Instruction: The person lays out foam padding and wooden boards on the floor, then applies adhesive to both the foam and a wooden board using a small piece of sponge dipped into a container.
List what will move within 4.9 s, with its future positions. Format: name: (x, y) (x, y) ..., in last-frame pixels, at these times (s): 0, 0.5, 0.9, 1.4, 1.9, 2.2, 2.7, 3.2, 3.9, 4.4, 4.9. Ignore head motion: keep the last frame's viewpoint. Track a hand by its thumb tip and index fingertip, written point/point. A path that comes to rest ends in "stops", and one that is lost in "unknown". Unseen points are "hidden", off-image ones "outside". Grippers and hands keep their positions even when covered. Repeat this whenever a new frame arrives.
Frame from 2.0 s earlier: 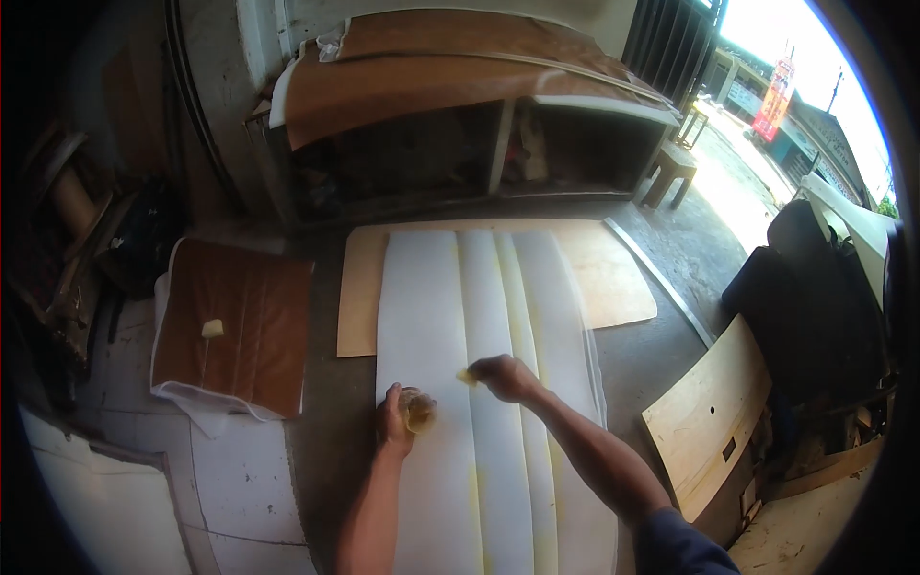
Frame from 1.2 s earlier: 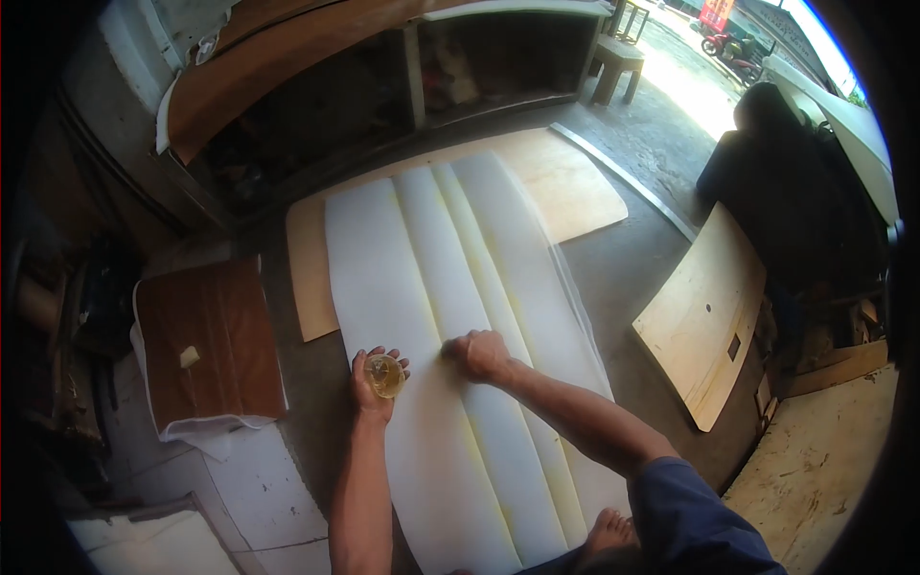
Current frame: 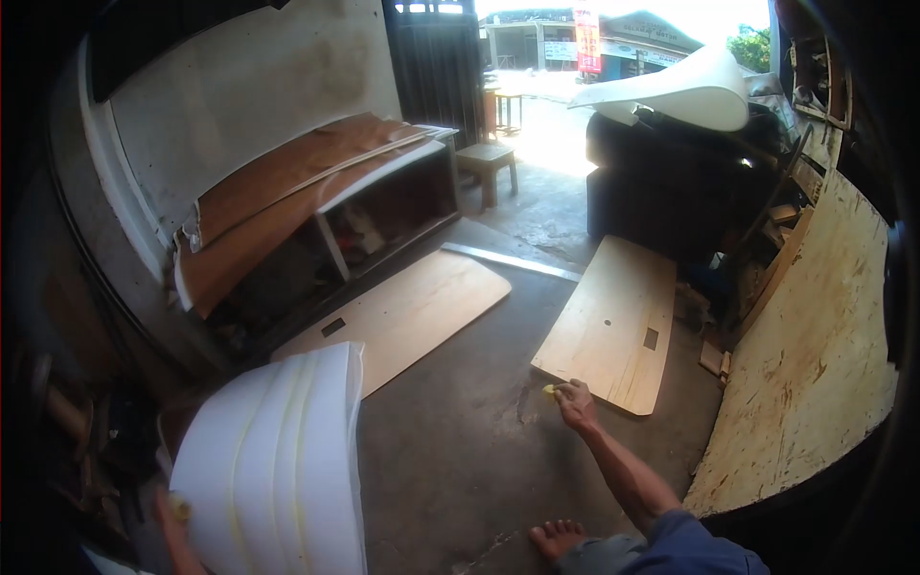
clear plastic glue cup: (178, 509) (268, 510) (381, 491) (470, 450) (511, 543) (483, 475) (495, 467) (499, 464) (505, 483) stops
small yellow sponge piece: (551, 390) (552, 391) (532, 456) (634, 419) (560, 319) (523, 391) (503, 453) (504, 473) (608, 405) (579, 441) (557, 394)
plywood panel with cutout and glue lines: (614, 319) (607, 327) (579, 374) (564, 383) (477, 369) (469, 386) stops
left hand: (159, 488)/(168, 486) (246, 558)/(261, 558) (372, 456)/(381, 458) (464, 418)/(470, 425) (504, 513)/(515, 508) (455, 455)/(474, 448) (465, 445)/(484, 443) (474, 443)/(490, 443) (489, 458)/(498, 451) stops
right hand: (554, 391)/(553, 388) (562, 394)/(557, 386) (537, 456)/(535, 449) (616, 413)/(608, 412) (561, 314)/(556, 322) (535, 395)/(529, 391) (521, 467)/(514, 458) (517, 471)/(511, 471) (616, 400)/(614, 402) (585, 427)/(583, 427) (559, 390)/(560, 392)

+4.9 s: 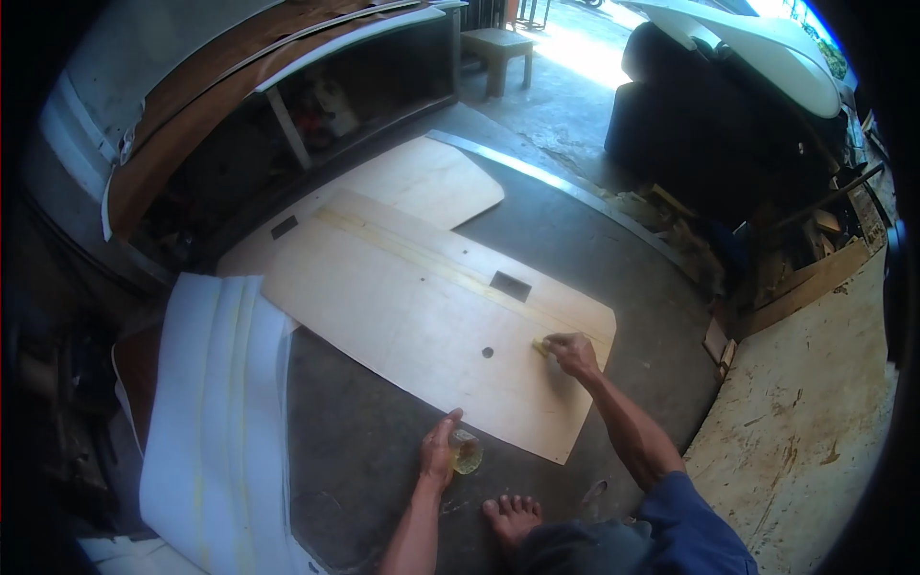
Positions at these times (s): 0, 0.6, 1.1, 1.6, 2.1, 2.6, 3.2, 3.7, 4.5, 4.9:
clear plastic glue cup: (464, 453) (464, 451) (462, 450) (449, 448) (428, 402) (468, 467) (420, 449) (398, 460) (396, 460) (379, 456)
small yellow sponge piece: (540, 346) (492, 319) (433, 369) (454, 279) (533, 314) (516, 418) (462, 475) (479, 417) (430, 328) (375, 452)
plywood panel with cutout and glue lines: (436, 316) (436, 316) (436, 316) (436, 316) (450, 309) (483, 362) stops
left hand: (447, 420)/(456, 412) (446, 421)/(457, 413) (444, 420)/(457, 414) (426, 421)/(441, 414) (413, 368)/(432, 380) (437, 441)/(463, 440) (393, 426)/(405, 423) (373, 426)/(378, 423) (374, 431)/(380, 427) (354, 438)/(367, 434)
right hand: (544, 344)/(543, 344) (501, 318)/(498, 317) (449, 357)/(443, 357) (455, 279)/(458, 281) (540, 314)/(536, 312) (529, 429)/(525, 415) (470, 476)/(464, 477) (481, 382)/(478, 377) (434, 345)/(430, 344) (390, 450)/(386, 443)

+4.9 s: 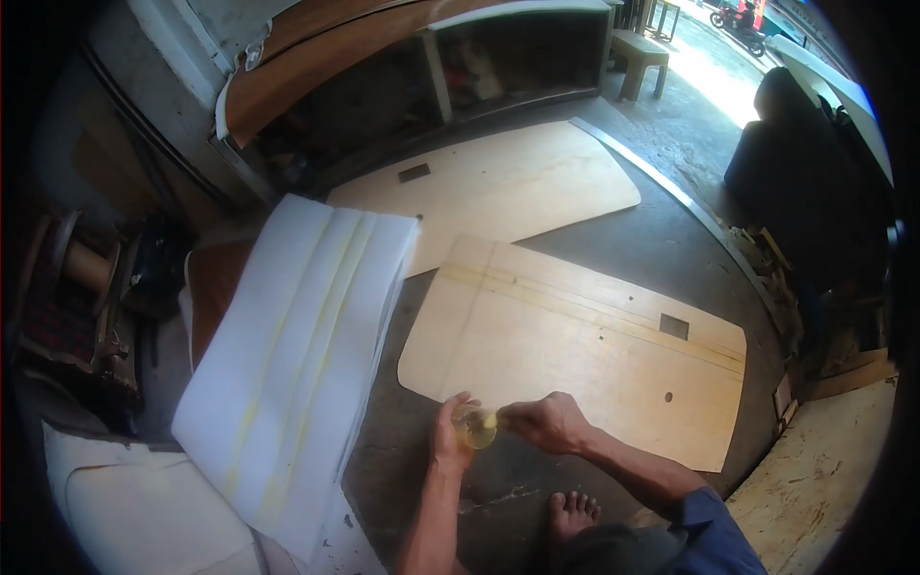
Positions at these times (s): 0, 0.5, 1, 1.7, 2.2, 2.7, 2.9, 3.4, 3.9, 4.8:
clear plastic glue cup: (474, 425) (441, 423) (439, 429) (451, 440) (477, 457) (432, 445) stops
small yellow sponge piece: (487, 421) (501, 386) (524, 292) (478, 418) (462, 356) (450, 307) (438, 288) (434, 377) (477, 296) (488, 378)
left hand: (455, 401)/(468, 400) (415, 396)/(425, 388) (422, 402)/(426, 389) (425, 416)/(440, 411) (463, 426)/(473, 427) (412, 417)/(413, 401) (408, 419)/(413, 406) (409, 420)/(413, 406) (409, 420)/(413, 407) (408, 413)/(413, 400)
right hand: (506, 422)/(500, 414) (510, 384)/(505, 384) (531, 291)/(529, 289) (497, 420)/(488, 415) (476, 462)/(483, 469) (456, 304)/(452, 307) (440, 289)/(442, 287) (440, 356)/(442, 353) (474, 315)/(471, 315) (502, 368)/(493, 371)

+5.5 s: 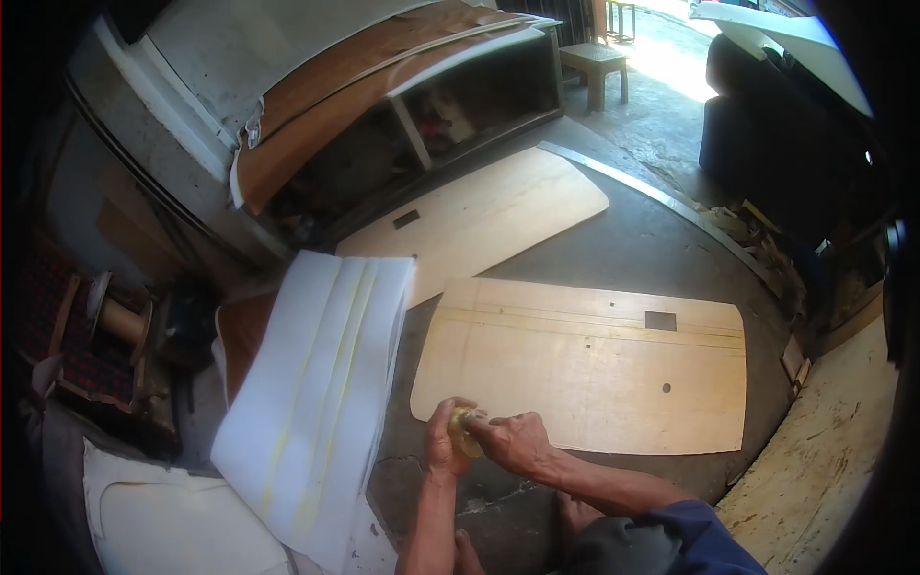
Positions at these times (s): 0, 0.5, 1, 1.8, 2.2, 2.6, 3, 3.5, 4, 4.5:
clear plastic glue cup: (467, 431) (486, 444) (457, 457) (454, 460) (452, 457) (452, 450) (479, 437) (498, 434) (483, 451) (485, 452)
small yellow sponge piece: (463, 421) (480, 456) (453, 376) (467, 354) (510, 339) (515, 431) (479, 432) (508, 394) (533, 358) (561, 346)
left hand: (447, 403)/(465, 405) (475, 421)/(486, 418) (444, 435)/(442, 419) (431, 436)/(436, 421) (432, 437)/(437, 422) (426, 427)/(434, 416) (461, 410)/(470, 412) (480, 410)/(493, 410) (466, 424)/(477, 420) (470, 426)/(475, 419)
right hand: (479, 433)/(475, 424) (489, 449)/(497, 462) (460, 372)/(457, 376) (475, 349)/(473, 351) (514, 368)/(509, 369) (525, 420)/(521, 422) (495, 439)/(494, 441) (502, 438)/(505, 449) (542, 356)/(536, 360) (559, 368)/(555, 367)

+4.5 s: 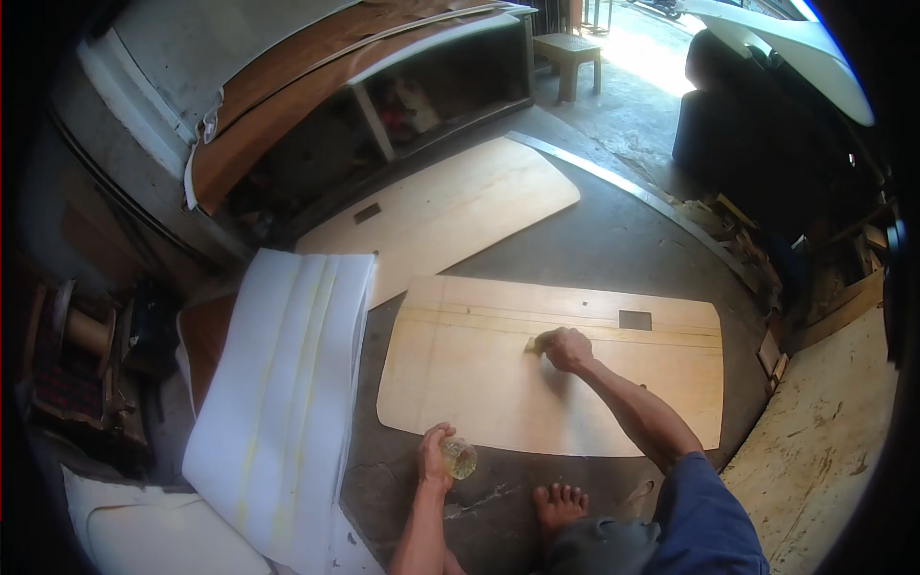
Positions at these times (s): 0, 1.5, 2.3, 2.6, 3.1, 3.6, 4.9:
clear plastic glue cup: (457, 457) (459, 458) (455, 458) (483, 450) (480, 454) (469, 460) (467, 460)
small yellow sponge piece: (532, 346) (575, 346) (562, 438) (494, 449) (615, 404) (643, 392) (641, 362)
left hand: (440, 431)/(445, 424) (448, 433)/(450, 426) (439, 433)/(446, 429) (463, 414)/(476, 417) (473, 421)/(475, 420) (459, 439)/(461, 439) (455, 435)/(460, 435)
right hand: (530, 370)/(526, 368) (577, 355)/(577, 352) (567, 440)/(568, 435) (510, 462)/(512, 460) (621, 407)/(617, 405) (643, 402)/(643, 398) (642, 363)/(644, 362)

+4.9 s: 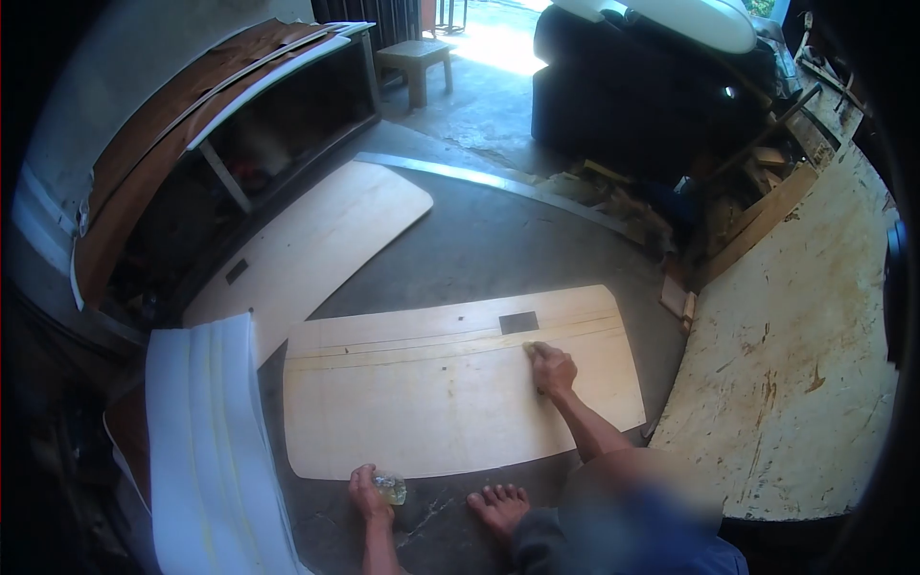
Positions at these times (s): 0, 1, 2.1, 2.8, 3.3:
clear plastic glue cup: (390, 489) (404, 475) (386, 495) (387, 476) (411, 471)
small yellow sponge piece: (530, 348) (413, 488) (547, 435) (449, 445) (401, 468)
left hand: (369, 469)/(374, 467) (380, 452)/(389, 451) (365, 475)/(369, 478) (364, 455)/(375, 454) (378, 450)/(392, 448)
right hand: (531, 349)/(535, 347) (425, 488)/(416, 484) (557, 433)/(559, 428) (463, 457)/(457, 439) (433, 502)/(421, 463)

